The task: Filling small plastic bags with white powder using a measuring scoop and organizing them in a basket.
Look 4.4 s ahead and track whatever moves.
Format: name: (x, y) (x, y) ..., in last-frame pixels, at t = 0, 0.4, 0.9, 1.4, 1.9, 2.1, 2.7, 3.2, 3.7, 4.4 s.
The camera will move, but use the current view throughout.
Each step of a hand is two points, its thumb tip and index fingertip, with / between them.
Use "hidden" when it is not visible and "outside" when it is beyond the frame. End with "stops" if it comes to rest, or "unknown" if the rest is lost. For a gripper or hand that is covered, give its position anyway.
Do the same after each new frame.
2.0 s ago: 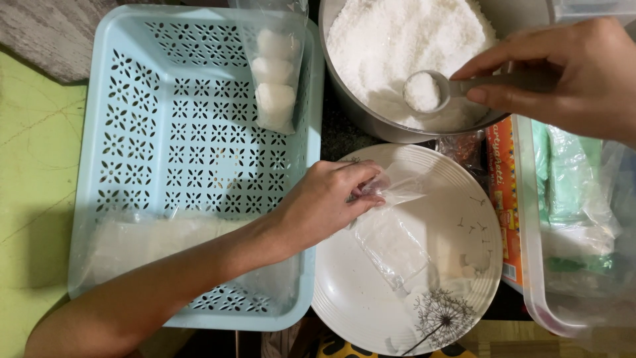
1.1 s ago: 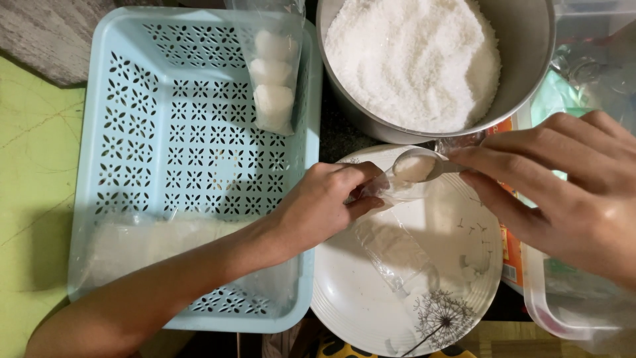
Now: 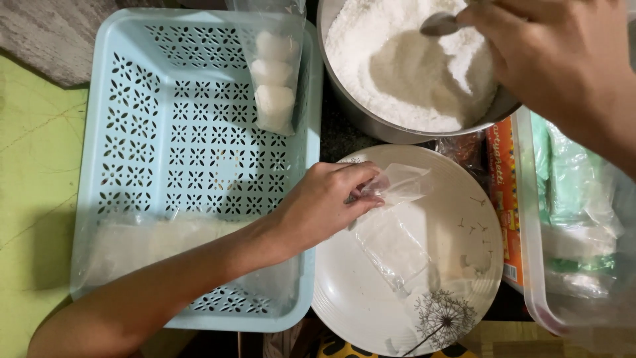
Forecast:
gray measuring scoop: (465, 20) (444, 97) (464, 85) (465, 151) (446, 164) (441, 170) (442, 99) (465, 20) (436, 88) (462, 98)
left hand: (383, 208)/(381, 180) (383, 207)/(383, 188) (383, 208)/(381, 179) (380, 205)/(382, 184) (389, 207)/(376, 193) (389, 207)/(377, 191) (382, 206)/(382, 183) (382, 207)/(381, 181) stops
right hand: (497, 1)/(455, 11) (465, 88)/(444, 91) (477, 89)/(465, 73) (471, 165)/(452, 137) (468, 159)/(448, 151) (464, 159)/(451, 162) (452, 101)/(440, 91) (491, 15)/(469, 11) (468, 74)/(441, 84) (473, 111)/(460, 86)

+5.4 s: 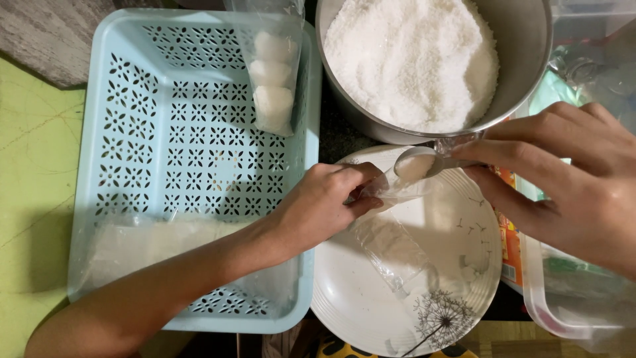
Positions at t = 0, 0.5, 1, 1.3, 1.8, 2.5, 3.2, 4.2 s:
gray measuring scoop: (450, 162) (439, 174) (468, 18) (438, 69) (453, 96) (469, 113) (443, 165) (438, 2)
right hand: (472, 157)/(459, 149) (464, 168)/(453, 162) (479, 16)/(477, 2) (454, 62)/(444, 61) (463, 95)/(451, 84) (484, 126)/(462, 101) (466, 164)/(450, 149) (454, 7)/(431, 12)

